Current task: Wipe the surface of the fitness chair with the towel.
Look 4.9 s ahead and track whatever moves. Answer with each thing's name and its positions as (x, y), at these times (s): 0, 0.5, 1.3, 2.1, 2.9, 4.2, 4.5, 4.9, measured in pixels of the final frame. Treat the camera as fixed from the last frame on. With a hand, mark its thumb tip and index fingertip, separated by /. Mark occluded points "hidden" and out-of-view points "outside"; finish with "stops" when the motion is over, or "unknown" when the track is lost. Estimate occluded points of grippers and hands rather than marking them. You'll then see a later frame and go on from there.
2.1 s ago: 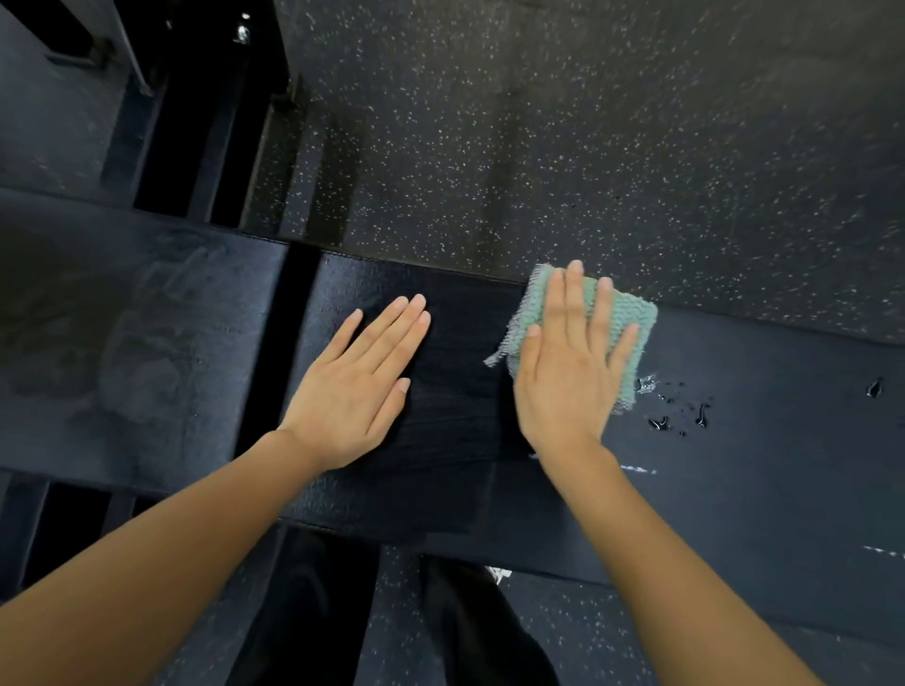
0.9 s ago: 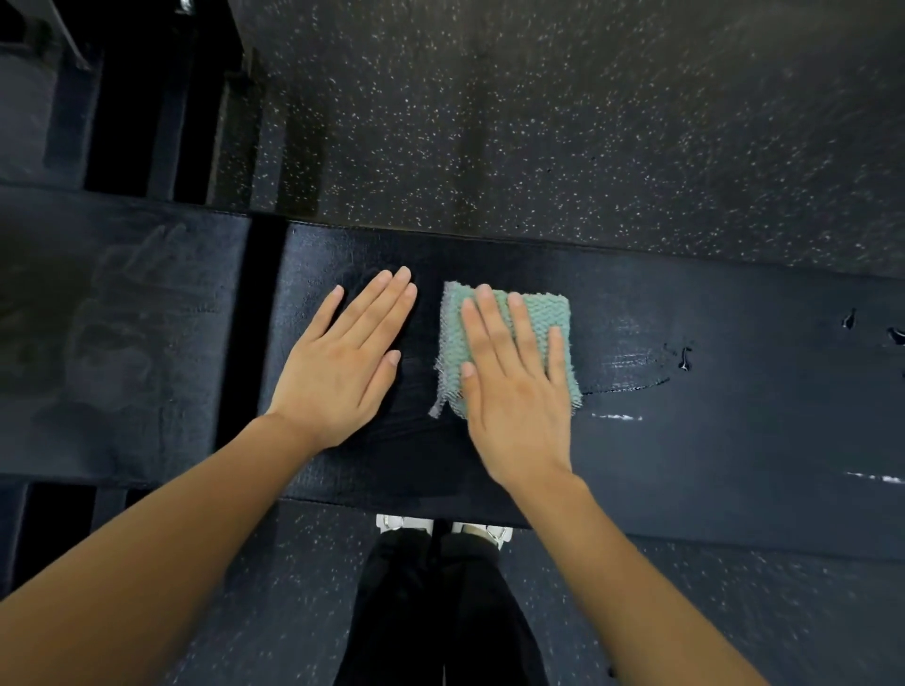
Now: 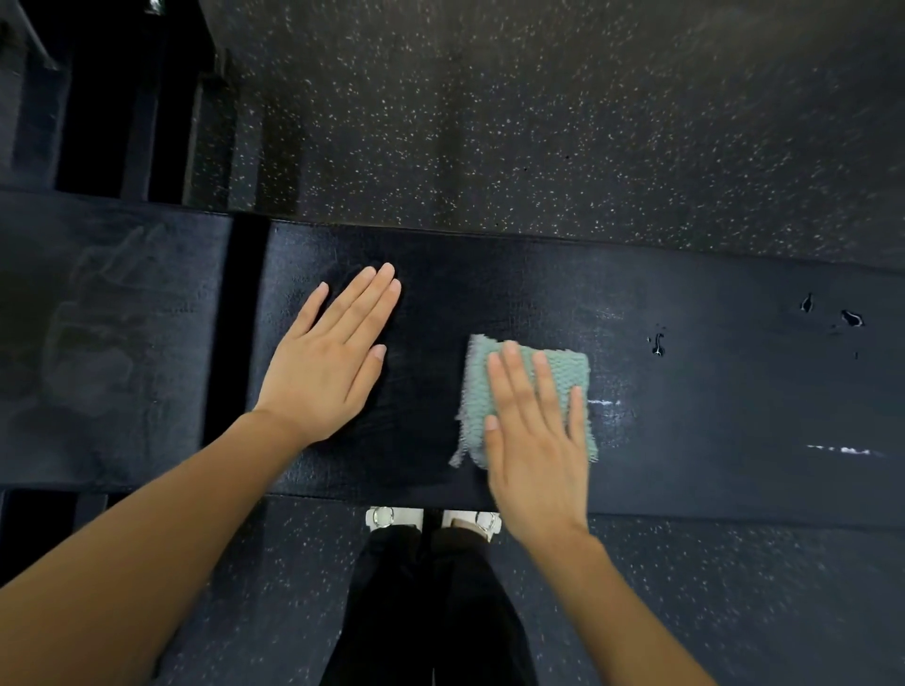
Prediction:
mint green towel: (526, 403) (523, 405) (502, 434) (474, 440) (505, 403) (673, 359) (744, 343) (637, 298)
left hand: (377, 340)/(387, 280) (380, 344)/(391, 284) (396, 394)/(416, 335) (396, 394)/(416, 335) (403, 392)/(419, 333) (541, 367)/(537, 306) (562, 357)/(561, 299) (563, 358)/(556, 297)
right hand: (499, 415)/(503, 356) (485, 406)/(509, 353) (460, 441)/(485, 385) (431, 449)/(451, 390) (461, 411)/(482, 353) (653, 373)/(639, 318) (717, 352)/(716, 298) (609, 313)/(602, 255)

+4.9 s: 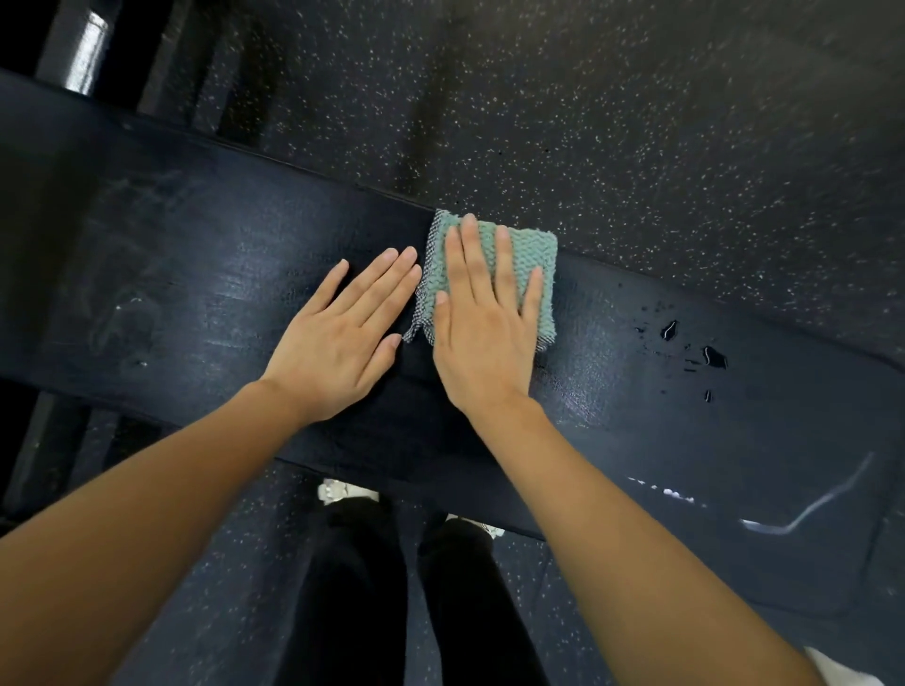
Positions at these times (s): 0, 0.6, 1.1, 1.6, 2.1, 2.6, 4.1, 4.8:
mint green towel: (489, 283) (601, 315) (519, 292) (606, 333) (575, 391) (517, 419) (539, 476) (517, 454)
left hand: (395, 327)/(407, 264) (393, 326)/(410, 265) (394, 326)/(409, 265) (393, 327)/(410, 266) (393, 326)/(410, 264) (391, 345)/(411, 283) stops
right hand: (452, 291)/(464, 230) (565, 312)/(598, 260) (490, 299)/(500, 241) (568, 331)/(603, 280) (543, 400)/(558, 342) (473, 419)/(507, 365) (505, 482)/(527, 426) (484, 466)/(499, 407)

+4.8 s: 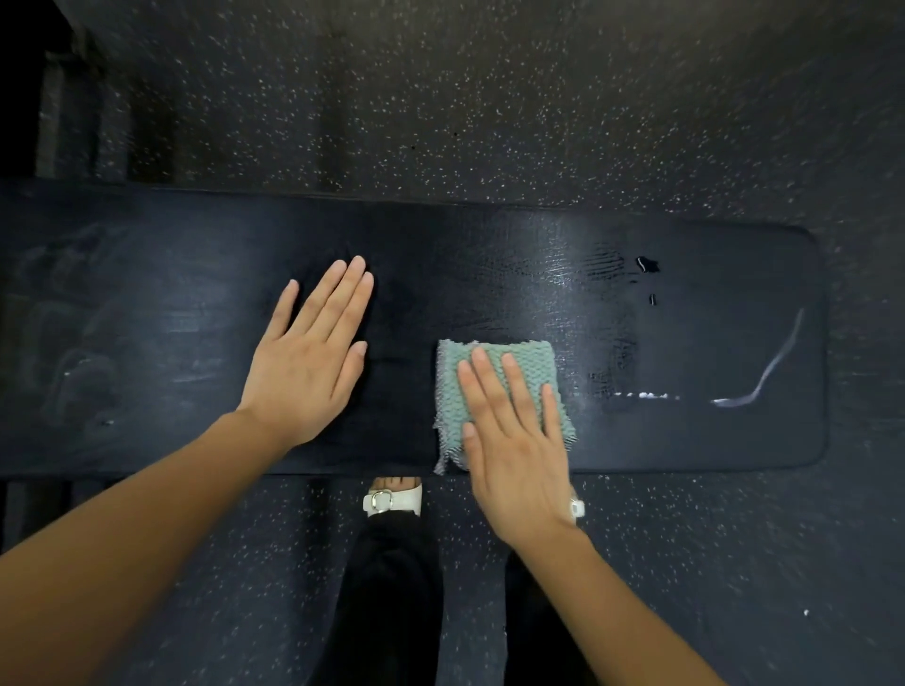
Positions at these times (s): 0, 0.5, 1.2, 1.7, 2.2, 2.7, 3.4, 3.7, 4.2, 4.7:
mint green towel: (501, 402) (549, 381) (659, 366) (646, 336) (622, 293) (743, 260) (646, 252) (726, 268) (662, 320) (656, 362)
left hand: (357, 336)/(359, 274) (383, 333)/(380, 271) (509, 327)/(509, 268) (536, 318)/(538, 258) stops
right hand: (474, 421)/(472, 364) (509, 396)/(520, 339) (628, 379)/(637, 327) (625, 357)/(614, 303) (587, 317)/(588, 261) (718, 270)/(724, 218) (626, 272)/(619, 218) (699, 277)/(707, 229) (638, 344)/(631, 291) (614, 379)/(623, 326)

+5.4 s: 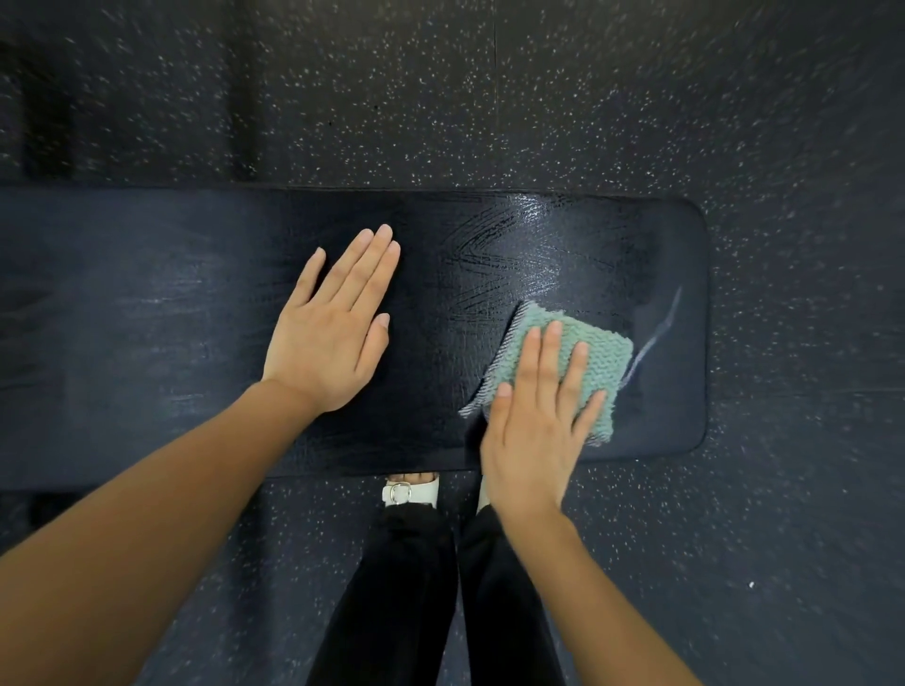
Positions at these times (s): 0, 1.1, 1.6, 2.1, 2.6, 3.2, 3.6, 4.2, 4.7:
mint green towel: (557, 373) (446, 408) (547, 410) (528, 397) (635, 351) (646, 400) (662, 315) (663, 364) (664, 225)
left hand: (379, 308)/(386, 241) (383, 312)/(384, 244) (381, 312)/(383, 245) (381, 311)/(384, 247) (425, 315)/(417, 250) (513, 305)/(502, 243) (534, 297)/(526, 234) stops
right hand: (514, 383)/(543, 332) (404, 434)/(417, 373) (503, 425)/(527, 370) (505, 420)/(505, 359) (604, 368)/(615, 311) (617, 431)/(620, 372) (634, 338)/(636, 282) (637, 398)/(637, 341) (638, 240)/(646, 183)

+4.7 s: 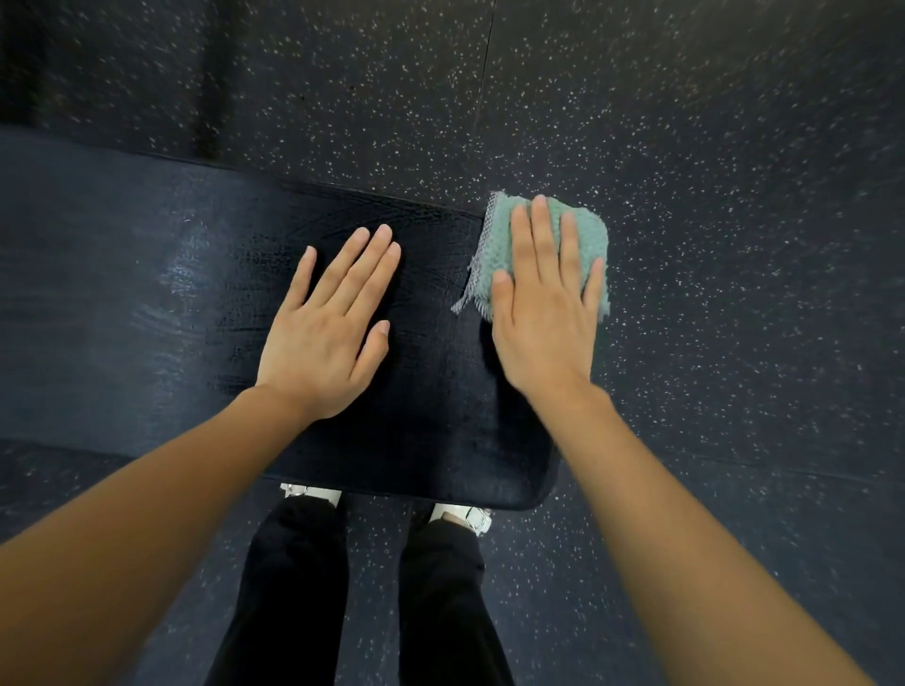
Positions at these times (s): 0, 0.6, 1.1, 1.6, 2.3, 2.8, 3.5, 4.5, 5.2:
mint green towel: (542, 259) (507, 430) (511, 352) (498, 429) (500, 411) (522, 346) (569, 395) (573, 358) (565, 402)
left hand: (381, 314)/(387, 243) (382, 314)/(386, 243) (382, 314)/(386, 243) (382, 313)/(385, 242) (381, 314)/(388, 242) (404, 337)/(396, 268) (517, 324)/(522, 261) (501, 309)/(502, 246) (498, 309)/(501, 246)
right hand: (510, 271)/(529, 209) (472, 458)/(488, 395) (472, 351)/(492, 289) (458, 439)/(468, 377) (456, 433)/(468, 369) (481, 373)/(479, 310) (551, 414)/(573, 348) (550, 373)/(594, 317) (542, 418)/(578, 357)

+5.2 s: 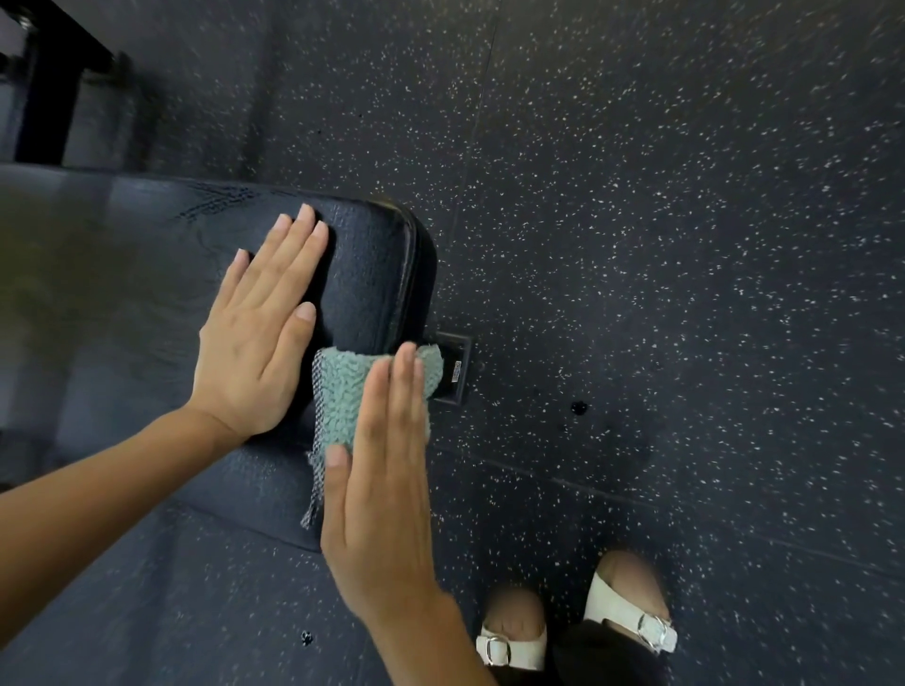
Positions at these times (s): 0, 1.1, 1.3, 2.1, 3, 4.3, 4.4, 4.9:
mint green towel: (371, 417) (372, 388) (384, 317) (324, 232) (266, 220) (221, 185) (222, 183) (260, 175)
left hand: (305, 297)/(317, 225) (289, 291)/(296, 223) (279, 286)/(272, 216) (235, 278)/(187, 238) (231, 315)/(180, 347) (275, 236)/(211, 279) (300, 220)/(229, 265) (338, 211)/(261, 240)
right hand: (342, 436)/(387, 359) (347, 410)/(375, 331) (356, 339)/(370, 262) (317, 253)/(267, 227) (275, 227)/(226, 264) (250, 188)/(216, 250) (248, 184)/(203, 239) (319, 189)/(253, 197)

